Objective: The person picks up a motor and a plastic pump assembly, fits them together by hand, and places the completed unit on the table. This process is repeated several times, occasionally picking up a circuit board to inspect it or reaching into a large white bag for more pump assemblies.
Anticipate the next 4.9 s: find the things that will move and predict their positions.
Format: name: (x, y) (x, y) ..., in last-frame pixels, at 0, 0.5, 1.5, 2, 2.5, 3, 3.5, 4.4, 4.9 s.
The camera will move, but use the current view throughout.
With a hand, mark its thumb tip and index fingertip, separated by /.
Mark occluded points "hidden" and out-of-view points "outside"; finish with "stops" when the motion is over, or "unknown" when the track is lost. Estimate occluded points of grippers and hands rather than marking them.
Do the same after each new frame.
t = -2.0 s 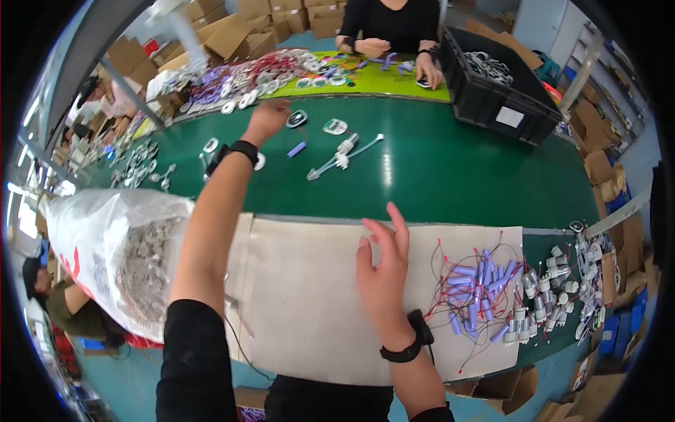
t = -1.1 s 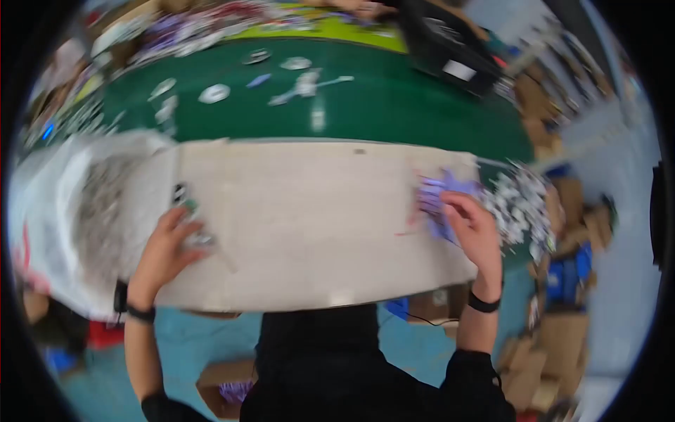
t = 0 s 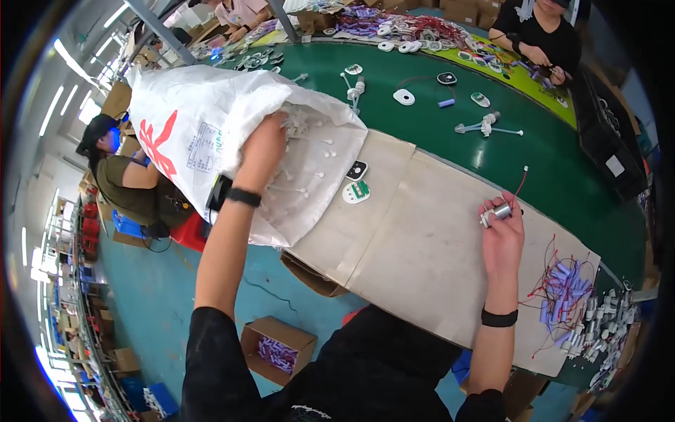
silver pump motor with red wire: (496, 214) (508, 209) (531, 208) (532, 207) (522, 208) (523, 209) (520, 210) (566, 166) (567, 160)
clear tube assembly with white fitting: hidden hidden (495, 196) (484, 201) (484, 207) (487, 213) (488, 213) (544, 190) (545, 175)
oval circuit board panel with wired battery: (446, 78) (446, 78) (446, 78) (446, 78) (446, 78) (446, 78) (446, 78) (416, 70) (422, 42)
left hand: (285, 130)/(283, 117) (283, 130)/(285, 114) (494, 185)/(499, 173) (486, 174)/(495, 184) (489, 179)/(497, 195) (497, 187)/(503, 195) (499, 190)/(505, 198) (420, 79)/(411, 70) (421, 40)/(414, 45)
right hand: (494, 212)/(503, 192) (505, 211)/(513, 190) (528, 209)/(535, 197) (531, 211)/(533, 196) (519, 213)/(524, 198) (520, 212)/(525, 197) (513, 212)/(522, 199) (583, 155)/(572, 151) (586, 143)/(573, 139)

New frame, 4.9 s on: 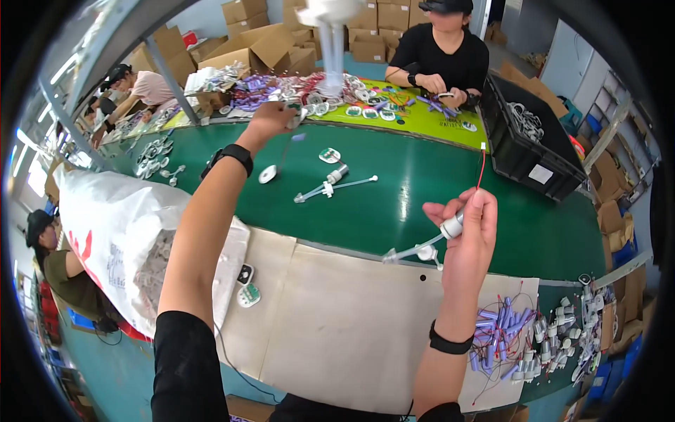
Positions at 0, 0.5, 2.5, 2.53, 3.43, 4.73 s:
silver pump motor with red wire: (455, 225) (475, 224) hidden hidden hidden (362, 177)
clear tube assembly with white fitting: (426, 252) (466, 245) hidden hidden hidden (379, 198)
oval circuit board panel with wired battery: (294, 114) (412, 147) (398, 213) (398, 213) (400, 209) (345, 154)
left hand: (293, 112)/(288, 119) (405, 142)/(411, 143) (384, 214)/(384, 202) (384, 214)/(384, 202) (386, 214)/(385, 199) (319, 347)/(322, 326)
right hand: (480, 195)/(463, 193) (491, 197)/(483, 189) (403, 220)/(403, 215) (403, 220)/(402, 215) (403, 220)/(402, 211) (498, 299)/(502, 282)

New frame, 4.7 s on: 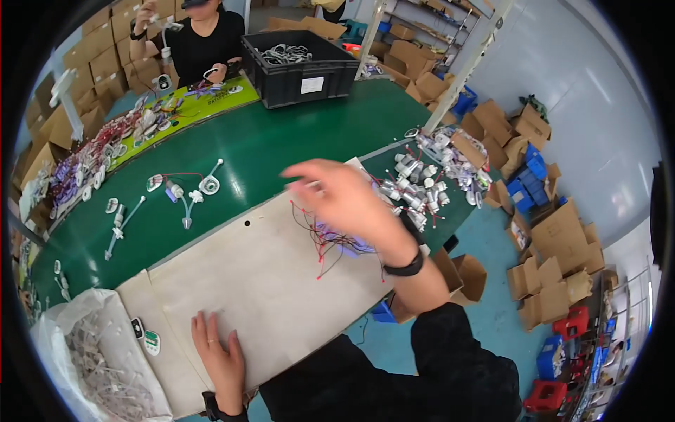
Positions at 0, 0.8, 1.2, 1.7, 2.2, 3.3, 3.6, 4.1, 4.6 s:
silver pump motor with red wire: hidden hidden (402, 184) (301, 162) (329, 127) (208, 184) (227, 193) (229, 223) (230, 227)
clear tube assembly with white fitting: hidden hidden hidden hidden hidden (89, 338) (177, 247) (210, 259) (213, 260)
left hand: (227, 337)/(211, 318) (229, 338)/(217, 323) (232, 337)/(220, 322) (198, 358)/(184, 346) (92, 357)/(83, 347) (94, 335)/(96, 322) (162, 239)/(172, 226) (197, 242)/(209, 235) (202, 243)/(213, 238)
right hand: (298, 187)/(293, 173) (395, 195)/(391, 185) (394, 191)/(396, 181) (320, 151)/(289, 124) (358, 121)/(331, 101) (207, 175)/(196, 152) (227, 186)/(220, 172) (231, 227)/(225, 215) (226, 229)/(225, 213)

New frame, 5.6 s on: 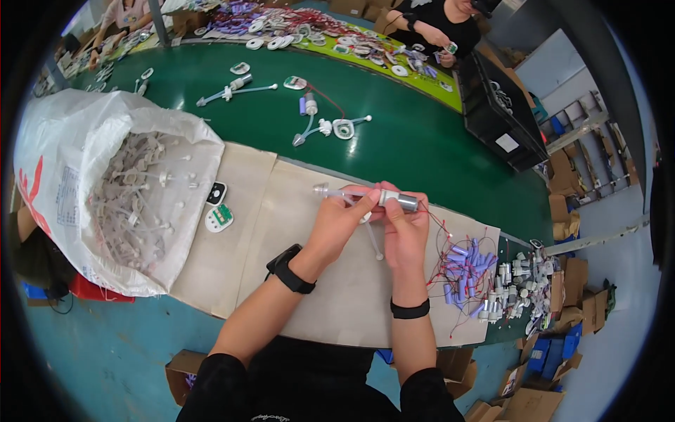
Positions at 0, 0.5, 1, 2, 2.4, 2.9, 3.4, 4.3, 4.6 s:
silver pump motor with red wire: (399, 200) (420, 184) (435, 177) (425, 175) hidden hidden hidden hidden (385, 172)
clear tube assembly with white fitting: (365, 216) (386, 225) (412, 211) (421, 210) (402, 209) (393, 215) (381, 206) (373, 208) (386, 198)
oval panel with green circuit board: (219, 218) (219, 218) (218, 217) (378, 148) (373, 142) (376, 141) (378, 140) (383, 141) (373, 141)
left hand: (378, 194)/(380, 195) (361, 230)/(358, 229) (224, 229)/(210, 211) (384, 151)/(374, 129) (371, 139)/(367, 129) (370, 138)/(370, 128) (374, 139)/(373, 128) (379, 140)/(378, 129) (373, 135)/(371, 125)
right hand: (393, 200)/(402, 193) (471, 153)/(455, 138) (467, 136)/(458, 133) (423, 147)/(422, 143) (396, 150)/(397, 148) (387, 151)/(387, 147) (391, 149)/(391, 144) (392, 148)/(391, 141) (408, 145)/(410, 134)

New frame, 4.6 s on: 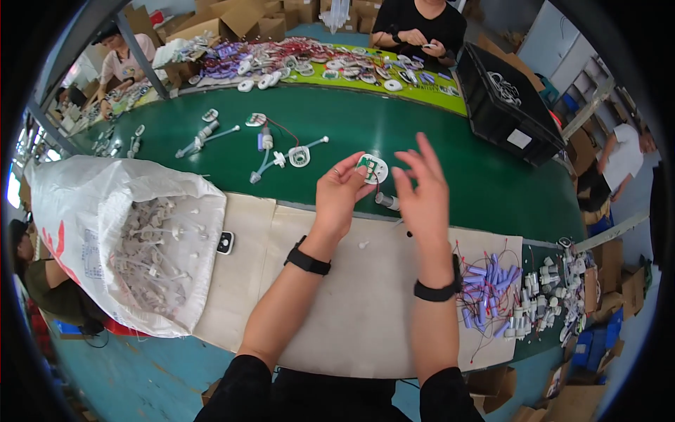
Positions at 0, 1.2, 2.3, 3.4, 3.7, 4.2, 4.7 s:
silver pump motor with red wire: (387, 200) (353, 137) stops
clear tube assembly with white fitting: (395, 225) (360, 150) stops
oval panel with green circuit board: (371, 169) (326, 118) stops
black-faced oval panel with green circuit board: (226, 243) (214, 245) (307, 291) (335, 293) stops
silver pump motor with red wire: hidden hidden hidden (403, 224) (407, 234) (417, 212) (403, 232)
clear tube assembly with white fitting: hidden hidden hidden hidden hidden (303, 203) (357, 244)
left hand: (367, 164)/(367, 153) (218, 253)/(219, 234) (300, 275)/(306, 276) (152, 238)/(150, 225) (171, 236)/(172, 229) (286, 200)/(307, 183) (358, 227)/(366, 226)
right hand: (404, 171)/(404, 157) (455, 238)/(459, 212) (525, 278)/(534, 273) (413, 214)/(404, 205) (414, 225)/(411, 214) (404, 220)/(410, 200) (403, 234)/(402, 215)

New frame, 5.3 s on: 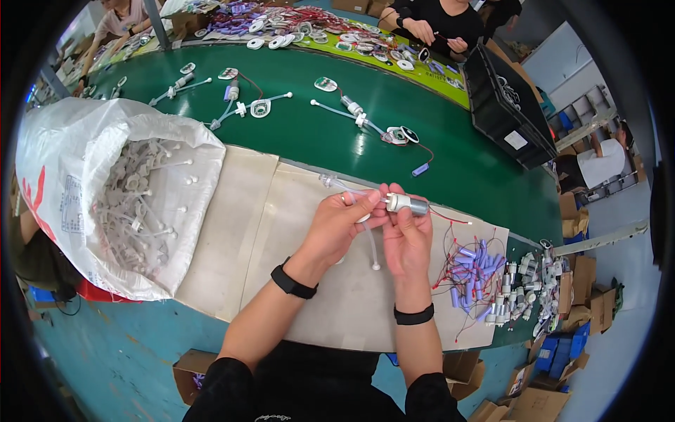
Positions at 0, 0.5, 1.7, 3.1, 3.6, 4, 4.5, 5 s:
black-faced oval panel with green circuit board: (340, 260) (340, 260) (340, 260) (377, 140) (390, 138) (397, 139) (394, 142) (396, 146)
silver pump motor with red wire: (407, 205) (399, 214) (458, 190) (417, 182) hidden hidden hidden hidden
clear tube assembly with white fitting: (363, 215) (360, 221) (413, 223) (405, 191) (400, 186) (399, 187) (393, 183) (390, 184)
left hand: (372, 193)/(381, 197) (371, 202)/(378, 205) (374, 216)/(368, 210) (360, 137)/(362, 127) (386, 151)/(388, 150) (391, 155)/(393, 147) (382, 143)/(380, 130) (386, 149)/(385, 134)
right hand: (404, 210)/(409, 196) (387, 216)/(402, 205) (521, 160)/(504, 137) (422, 155)/(420, 150) (397, 158)/(400, 150) (401, 161)/(400, 158) (400, 155)/(402, 148) (400, 159)/(400, 151)

